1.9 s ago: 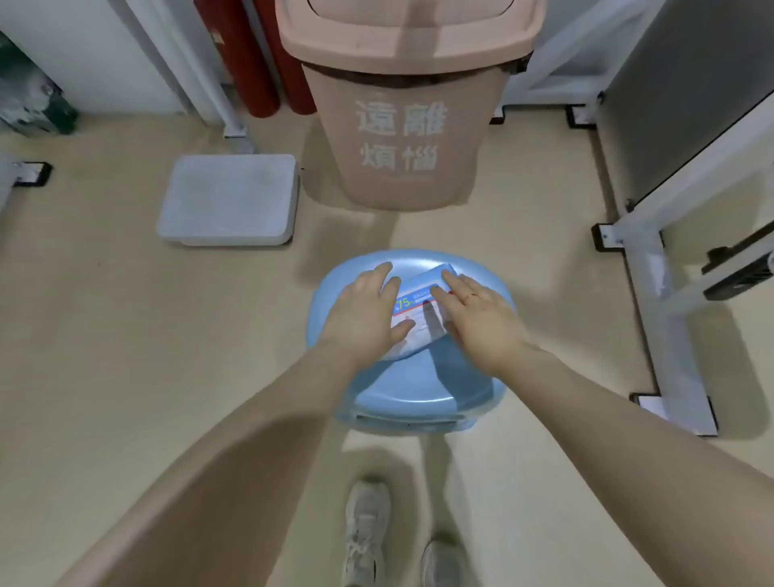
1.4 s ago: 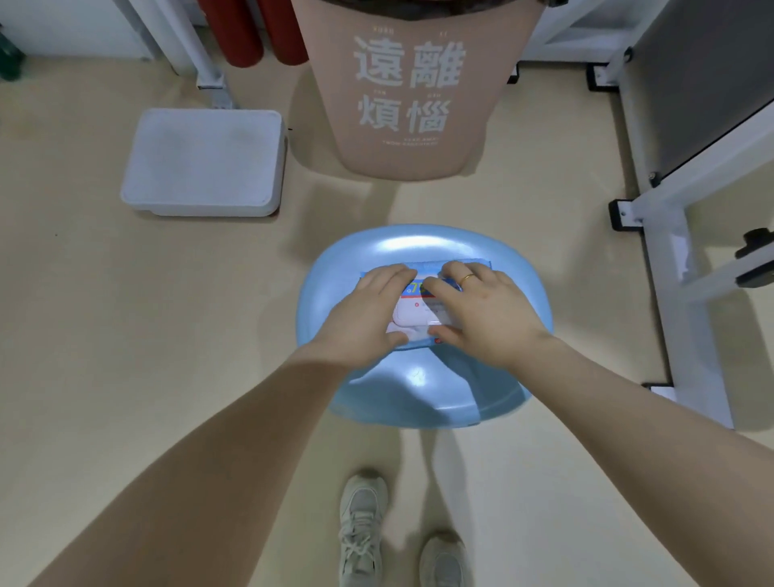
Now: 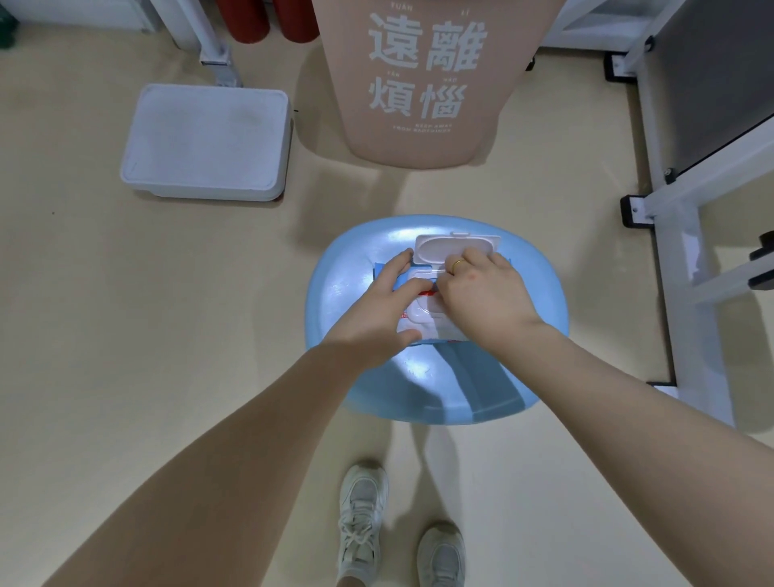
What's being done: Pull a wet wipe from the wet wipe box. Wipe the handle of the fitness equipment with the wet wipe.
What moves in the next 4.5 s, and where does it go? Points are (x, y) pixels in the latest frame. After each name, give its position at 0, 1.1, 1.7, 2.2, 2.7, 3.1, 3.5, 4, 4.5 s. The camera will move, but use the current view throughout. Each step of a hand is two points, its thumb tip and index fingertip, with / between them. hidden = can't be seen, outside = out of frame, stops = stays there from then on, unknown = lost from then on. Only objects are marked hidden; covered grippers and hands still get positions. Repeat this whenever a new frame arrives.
blue and white wet wipe pack: (435, 300) (439, 301) (446, 297) (450, 292) (451, 291) (439, 285) (437, 288) (449, 273) (449, 273)
white wet wipe: hidden hidden (514, 287) (629, 247) (716, 262) (581, 271) (593, 272) hidden hidden
left hand: (413, 329)/(439, 281) (413, 330)/(431, 297) (413, 324)/(434, 288) (452, 288)/(472, 227) (459, 300)/(472, 268) (439, 285)/(439, 225) (430, 321)/(446, 279) unknown
right hand: (469, 349)/(462, 328) (462, 294)/(453, 287) (579, 228)/(577, 237) (757, 158)/(717, 156) (761, 174)/(731, 180) (644, 190)/(599, 195) (639, 199)/(598, 206) unknown

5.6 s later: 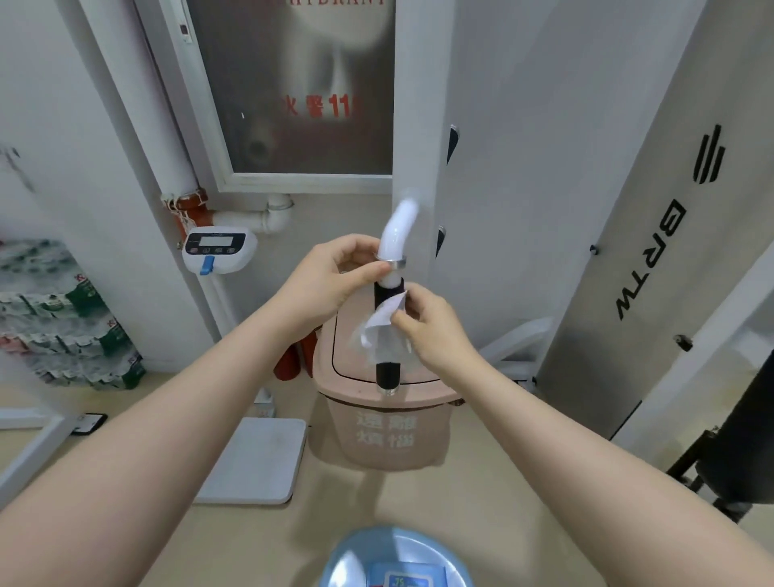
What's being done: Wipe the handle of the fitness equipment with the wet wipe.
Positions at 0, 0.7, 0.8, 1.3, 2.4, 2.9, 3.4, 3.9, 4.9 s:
white wet wipe: (385, 329) (373, 336) (375, 365) (382, 386) (389, 347) (377, 398) (376, 382) (421, 278) (385, 304)
left hand: (389, 265)/(394, 251) (392, 263)/(402, 250) (392, 262)/(401, 249) (393, 261)/(400, 251) (354, 245)/(373, 252) (372, 293)/(389, 282) (363, 352)/(368, 342) (400, 270)/(397, 250) (375, 269)/(380, 258)
right hand: (391, 308)/(385, 309) (377, 329)/(385, 308) (378, 364)/(387, 346) (379, 381)/(388, 370) (416, 371)/(425, 365) (405, 396)/(382, 396) (368, 337)/(371, 326) (417, 292)/(397, 272) (395, 307)/(376, 283)

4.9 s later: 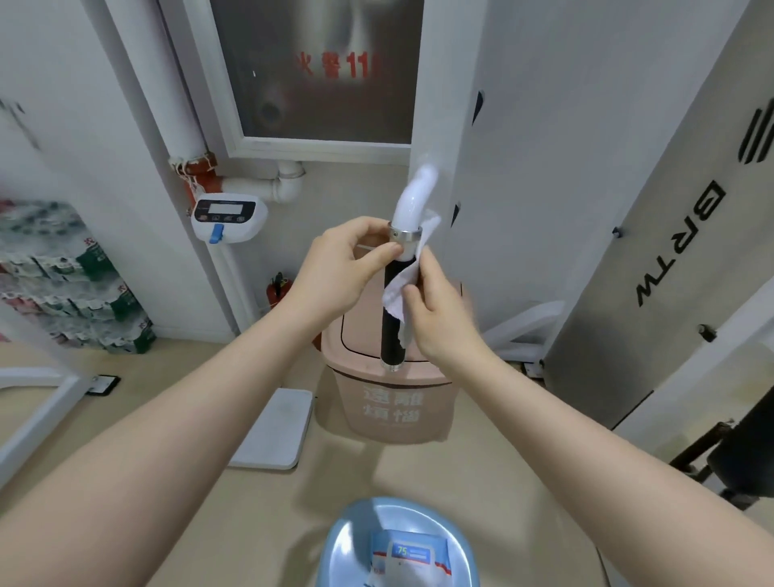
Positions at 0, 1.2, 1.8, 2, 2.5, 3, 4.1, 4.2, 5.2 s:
white wet wipe: (405, 281) (397, 353) (413, 373) (407, 346) (440, 382) (492, 291) (457, 210) (454, 213) (437, 204)
left hand: (397, 243)/(404, 232) (411, 246)/(416, 234) (405, 250)/(411, 235) (401, 250)/(408, 233) (432, 252)/(418, 212) (476, 237)/(475, 219) (448, 229)/(444, 200) (448, 225)/(444, 198) (433, 230)/(440, 197)
right hand: (416, 284)/(396, 258) (388, 330)/(395, 314) (389, 367)/(389, 359) (387, 327)/(381, 314) (419, 350)/(421, 356) (503, 272)/(492, 270) (463, 246)/(422, 235) (460, 248)/(419, 242) (439, 210)/(423, 200)

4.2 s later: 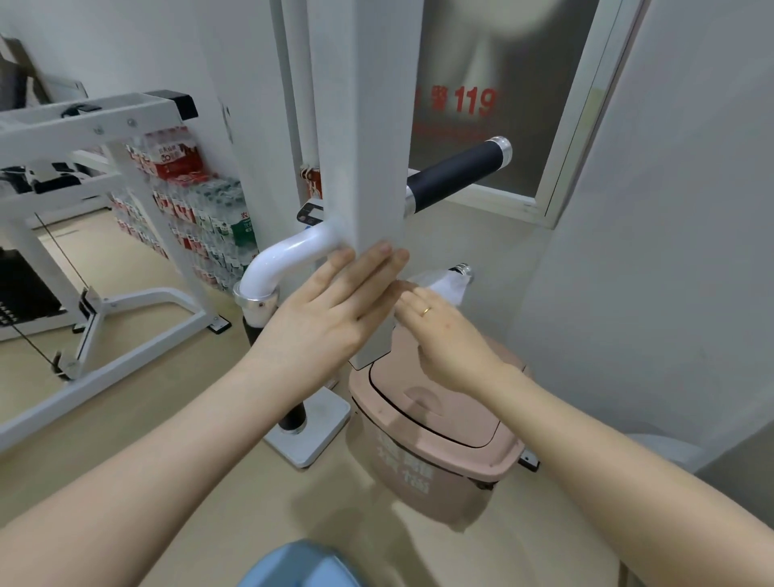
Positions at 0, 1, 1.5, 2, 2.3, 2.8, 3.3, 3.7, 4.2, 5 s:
white wet wipe: (445, 288) (444, 270) (441, 294) (445, 264) (451, 261) (408, 272) (397, 276) (438, 266) (463, 265) (395, 312)
left hand: (364, 304)/(391, 269) (355, 303)/(391, 265) (345, 296)/(398, 264) (350, 296)/(388, 265) (349, 294)/(387, 265) (357, 287)/(391, 265) (354, 304)/(383, 269) (354, 295)/(382, 269) stops
right hand: (433, 333)/(390, 308) (439, 278)/(433, 260) (444, 261)/(435, 270) (413, 288)/(396, 281) (446, 279)/(452, 246) (421, 285)/(410, 280) (398, 314)/(385, 317) (437, 288)/(431, 269) (462, 287)/(461, 289) (397, 306)/(390, 295)

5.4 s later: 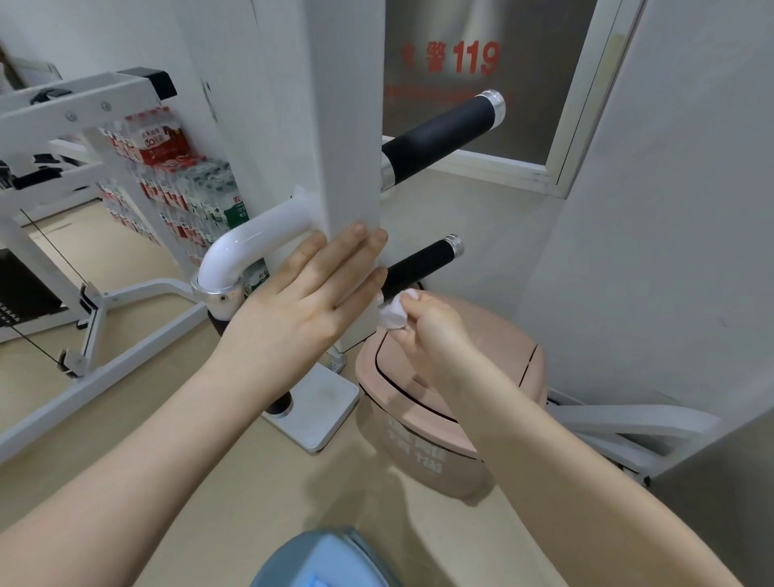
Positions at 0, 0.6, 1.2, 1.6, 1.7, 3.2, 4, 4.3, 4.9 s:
white wet wipe: (395, 311) (403, 247) (412, 123) (415, 116) (416, 118) (412, 110) (453, 91) (453, 134) (459, 174)
left hand: (340, 294)/(373, 253) (344, 297)/(376, 257) (353, 290)/(376, 258) (344, 289)/(377, 258) (347, 288)/(377, 258) (344, 233)/(332, 67) (348, 225)/(304, 60) (350, 222)/(301, 63) (359, 212)/(307, 57)
right hand: (400, 301)/(391, 304) (431, 277)/(416, 264) (423, 147)/(409, 132) (419, 166)/(398, 157) (439, 156)/(415, 147) (454, 184)/(398, 135) (474, 155)/(455, 114) (444, 168)/(439, 140) (452, 173)/(461, 160)

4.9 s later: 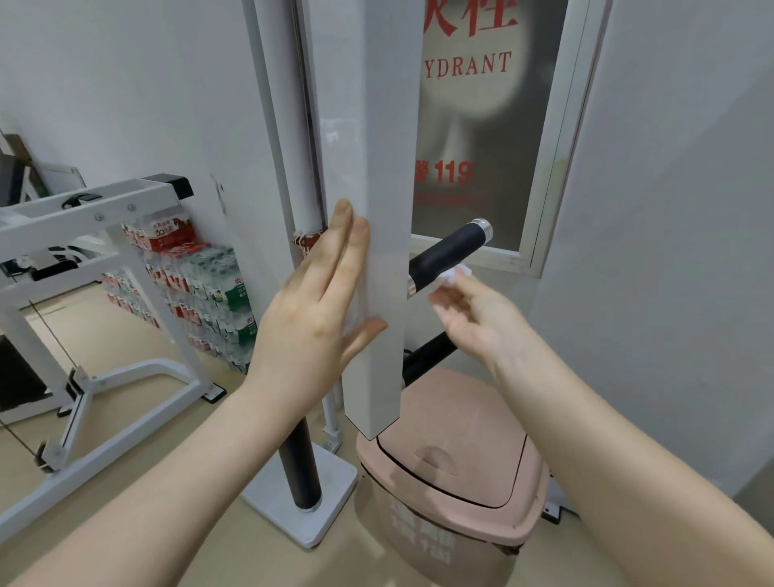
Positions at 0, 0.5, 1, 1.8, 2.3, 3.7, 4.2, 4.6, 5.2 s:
white wet wipe: (452, 276) (453, 274) (450, 275) (424, 251) (416, 262) hidden hidden (412, 249) (432, 267)
left hand: (383, 314)/(352, 219) (378, 315)/(352, 218) (380, 313)/(353, 218) (383, 311)/(351, 218) (382, 311)/(350, 217) (368, 299)/(342, 212) (368, 299)/(342, 213) (372, 300)/(344, 215) (366, 302)/(339, 214)
right hand: (447, 275)/(453, 266) (448, 275)/(456, 259) (450, 274)/(455, 265) (452, 253)/(424, 249) (446, 266)/(413, 263) (417, 237)/(408, 240) (420, 267)/(402, 267) (437, 272)/(418, 260) (440, 262)/(430, 240)

